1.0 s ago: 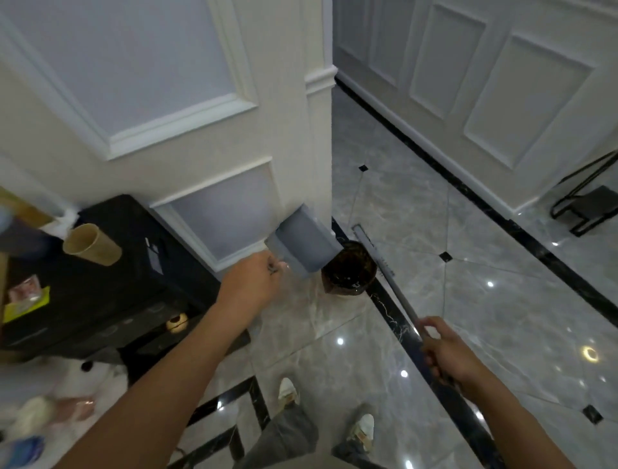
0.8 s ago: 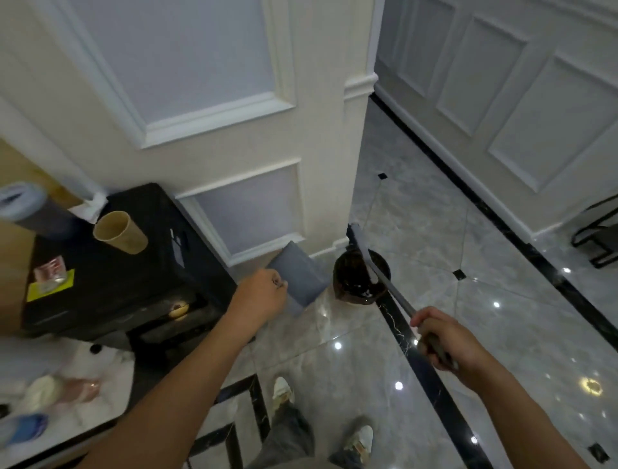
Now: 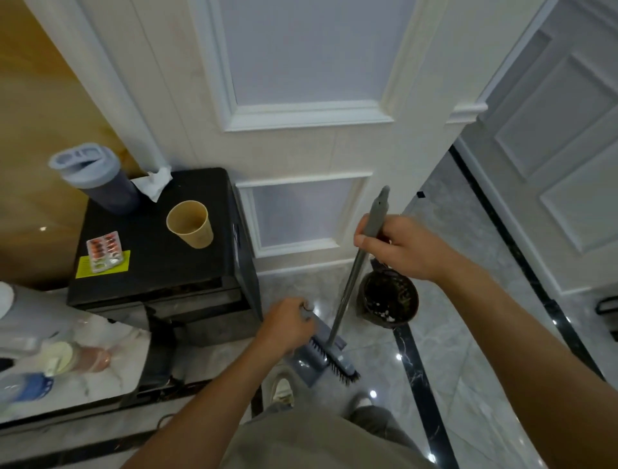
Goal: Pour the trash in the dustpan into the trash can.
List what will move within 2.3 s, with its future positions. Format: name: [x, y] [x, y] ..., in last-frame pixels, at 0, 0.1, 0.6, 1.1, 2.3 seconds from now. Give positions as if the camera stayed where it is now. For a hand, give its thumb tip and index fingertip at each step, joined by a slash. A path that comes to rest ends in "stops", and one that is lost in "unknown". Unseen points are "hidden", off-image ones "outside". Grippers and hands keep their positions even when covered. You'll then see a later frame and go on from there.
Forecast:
gray long-handled dustpan: [314, 356] [313, 357] [330, 347] [344, 315] [325, 284]
gray broom: [350, 287] [336, 281] [330, 254] [305, 262] [302, 277]
left hand: [313, 318]/[313, 317] [314, 316]/[315, 300] [323, 301]/[324, 290] [324, 289]/[317, 279] [316, 287]/[302, 279]
right hand: [357, 236]/[365, 250] [342, 227]/[353, 241] [340, 199]/[341, 211] [378, 189]/[369, 199] [437, 244]/[430, 249]

